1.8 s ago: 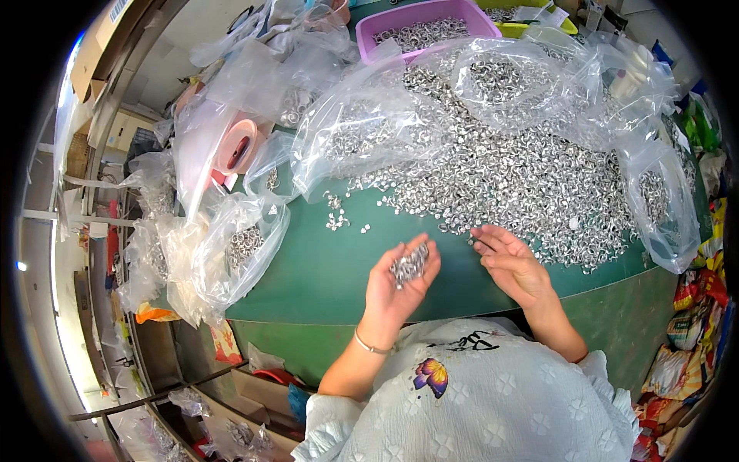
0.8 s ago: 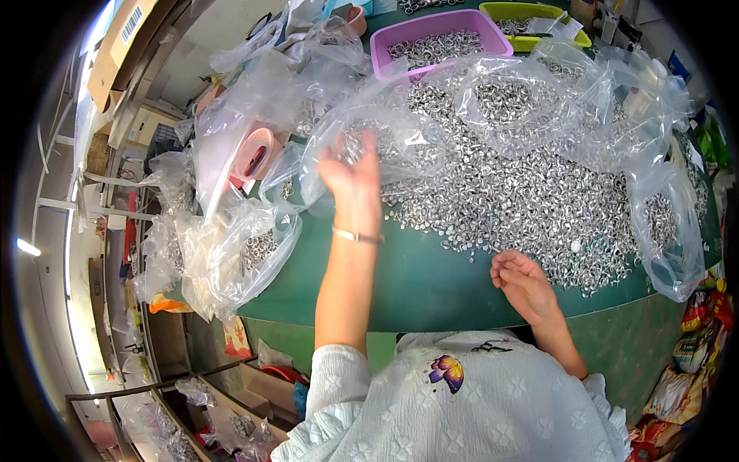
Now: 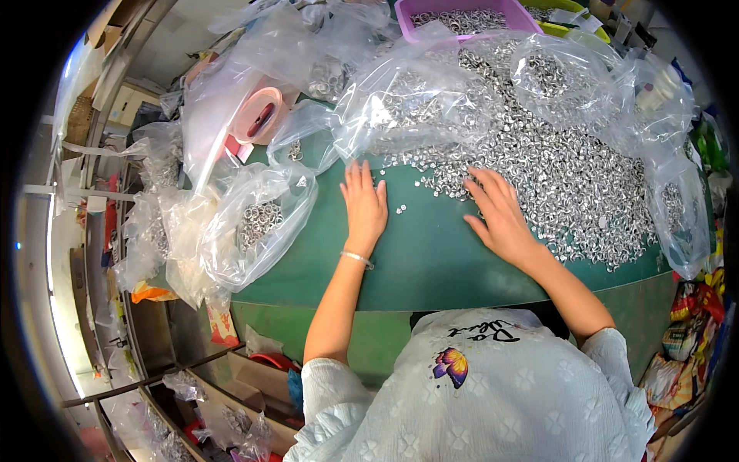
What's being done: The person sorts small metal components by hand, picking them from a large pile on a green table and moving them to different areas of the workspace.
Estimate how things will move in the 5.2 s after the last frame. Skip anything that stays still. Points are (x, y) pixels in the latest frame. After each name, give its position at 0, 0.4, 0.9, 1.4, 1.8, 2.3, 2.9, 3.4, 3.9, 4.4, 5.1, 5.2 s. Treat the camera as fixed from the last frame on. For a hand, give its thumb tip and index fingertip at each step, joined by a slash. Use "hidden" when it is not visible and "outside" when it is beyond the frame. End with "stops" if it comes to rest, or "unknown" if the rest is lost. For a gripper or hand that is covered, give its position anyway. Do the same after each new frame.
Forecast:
batch of small silver metal pieces: hidden hidden hidden (489, 182) (475, 191) (406, 207) (379, 196) (392, 200) (385, 207) (369, 205) (368, 199) (366, 195)
left hand: (380, 183)/(365, 161) (460, 189)/(456, 157) (487, 195)/(492, 159) (478, 200)/(485, 158) (465, 203)/(475, 170) (394, 220)/(396, 198) (409, 217)/(419, 201) (389, 204)/(382, 178) (370, 213)/(380, 203) (382, 225)/(378, 200) (393, 224)/(378, 191) (398, 237)/(383, 202)
right hand: (469, 217)/(468, 183) (488, 193)/(504, 157) (492, 192)/(512, 158) (493, 195)/(515, 162) (472, 209)/(485, 178) (427, 250)/(415, 231) (486, 208)/(479, 197) (461, 217)/(452, 197) (411, 220)/(396, 199) (399, 204)/(382, 187) (413, 208)/(399, 184) (418, 221)/(402, 194)

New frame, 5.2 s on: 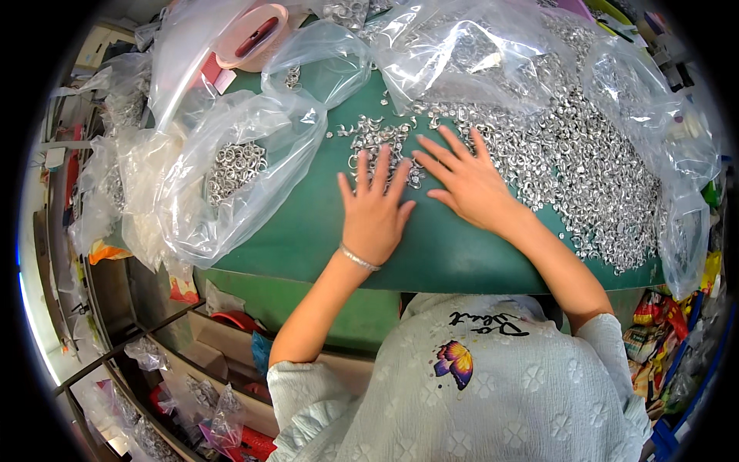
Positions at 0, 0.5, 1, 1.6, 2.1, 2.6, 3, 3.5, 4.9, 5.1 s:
left hand: (406, 202)/(395, 158) (420, 240)/(434, 201) (407, 247)/(407, 213) (373, 225)/(367, 192) (411, 223)/(410, 202) (414, 233)/(417, 224) (421, 242)/(422, 220) (439, 231)/(431, 203) (332, 236)/(328, 222) (342, 235)/(338, 218)
right hand: (434, 186)/(421, 153) (476, 175)/(469, 150) (448, 216)/(433, 184) (454, 240)/(437, 212) (455, 181)/(444, 158) (422, 204)/(409, 191) (461, 151)/(460, 145) (446, 197)/(439, 186) (398, 196)/(392, 185) (382, 189)/(367, 180)

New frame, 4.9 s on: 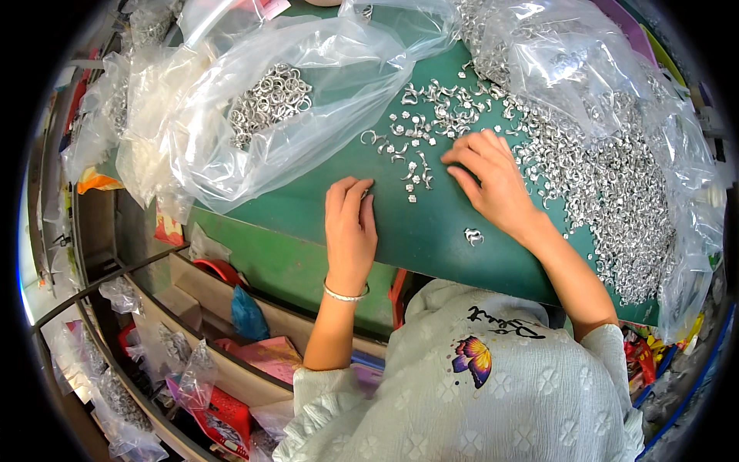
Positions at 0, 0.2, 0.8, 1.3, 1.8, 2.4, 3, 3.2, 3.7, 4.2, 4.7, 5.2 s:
open silver metal ring: (368, 137) (368, 137) (368, 137) (368, 137) (368, 137) (368, 137) (368, 137) (368, 137) (368, 137) (380, 158) (392, 181) (417, 203)
left hand: (368, 199)/(368, 183) (380, 200)/(383, 180) (442, 219)/(446, 202) (425, 228)/(426, 211) (403, 183)/(399, 170) (384, 212)/(379, 204) (392, 212)/(389, 201) (374, 199)/(363, 182) (368, 193)/(365, 178) (366, 141)/(368, 134) (382, 182)/(394, 175) (411, 205)/(415, 197)
right hand: (453, 174)/(450, 161) (435, 162)/(424, 148) (484, 209)/(481, 198) (510, 229)/(512, 217) (437, 169)/(427, 148) (449, 210)/(443, 199) (408, 161)/(409, 152) (392, 197)/(389, 188) (411, 153)/(412, 142) (448, 155)/(445, 142) (426, 151)/(425, 142) (453, 151)/(449, 138)

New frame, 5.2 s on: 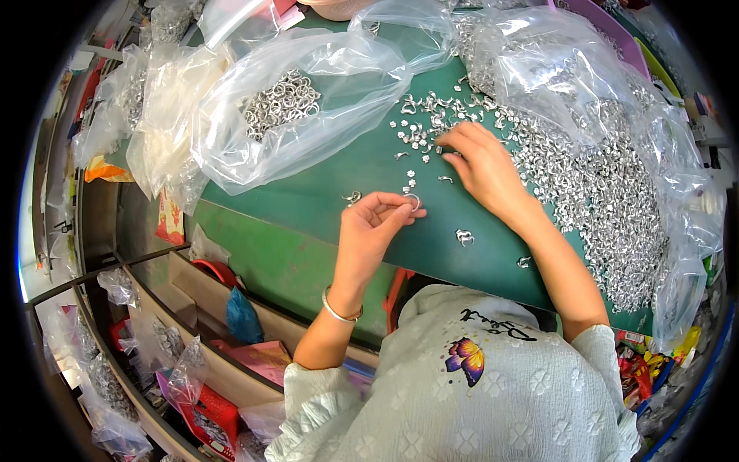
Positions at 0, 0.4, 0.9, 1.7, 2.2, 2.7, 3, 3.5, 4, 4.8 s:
open silver metal ring: (411, 202) (415, 225) (416, 228) (427, 235) (434, 236) (507, 233) (673, 69) hidden hidden hidden
left hand: (407, 206)/(410, 200) (410, 230)/(410, 223) (410, 233)/(412, 225) (417, 240)/(419, 230) (422, 240)/(424, 230) (489, 242)/(489, 228) (483, 236)/(482, 209) (484, 204)/(493, 192) (504, 221)/(516, 203) (475, 228)/(488, 208)
right hand: (448, 158)/(444, 146) (438, 159)/(437, 153) (451, 184)/(450, 167) (522, 243)/(516, 227) (519, 249)/(522, 237) (506, 241)/(507, 234) (672, 75)/(676, 74) (525, 220)/(532, 211) (527, 193)/(529, 184) (492, 234)/(494, 222)

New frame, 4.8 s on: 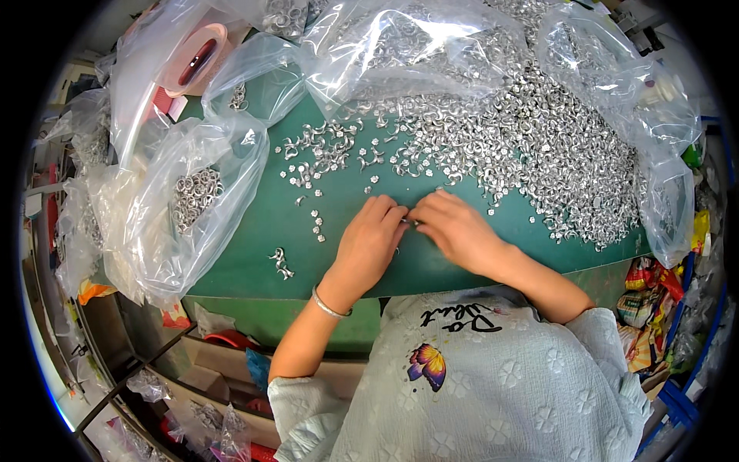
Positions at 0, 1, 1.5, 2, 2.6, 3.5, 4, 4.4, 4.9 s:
left hand: (404, 232)/(405, 209) (395, 206)/(397, 197) (378, 214)/(389, 196) (408, 225)/(418, 202) (369, 190)/(367, 185) (400, 217)/(400, 204) (347, 168)/(337, 156) (337, 170)/(334, 158) (383, 206)/(385, 199)
right hand: (421, 231)/(418, 220) (447, 206)/(451, 196) (424, 191)/(422, 181) (406, 174)/(401, 166) (392, 152)/(388, 150) (410, 130)/(410, 121) (372, 153)/(365, 141) (363, 147)/(356, 139) (357, 147)/(357, 139)

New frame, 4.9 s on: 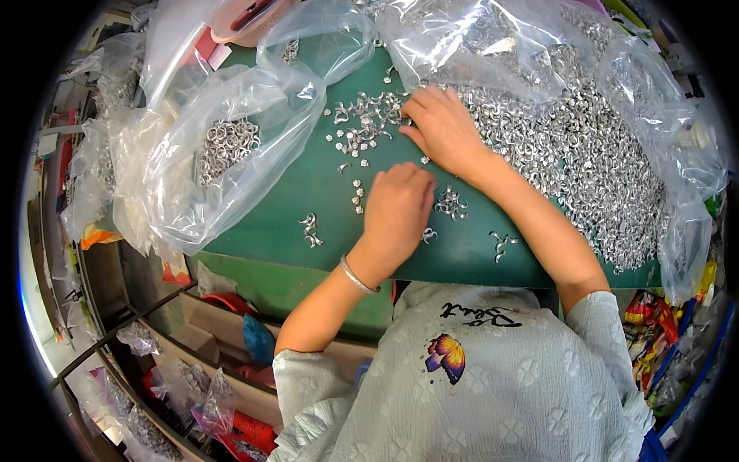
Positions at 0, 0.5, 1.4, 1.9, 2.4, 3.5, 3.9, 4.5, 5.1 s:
left hand: (426, 188)/(430, 182) (378, 152)/(371, 131) (380, 140)/(379, 125) (386, 152)/(390, 134) (371, 180)/(374, 159) (381, 242)/(376, 230) (348, 244)/(341, 235) (393, 256)/(390, 246) (488, 256)/(488, 246)
right hand: (408, 126)/(410, 117) (436, 162)/(434, 148) (391, 126)/(385, 113) (408, 149)/(396, 130) (406, 183)/(392, 165) (463, 199)/(452, 180) (468, 194)/(460, 178) (461, 223)/(435, 185) (506, 215)/(501, 197)

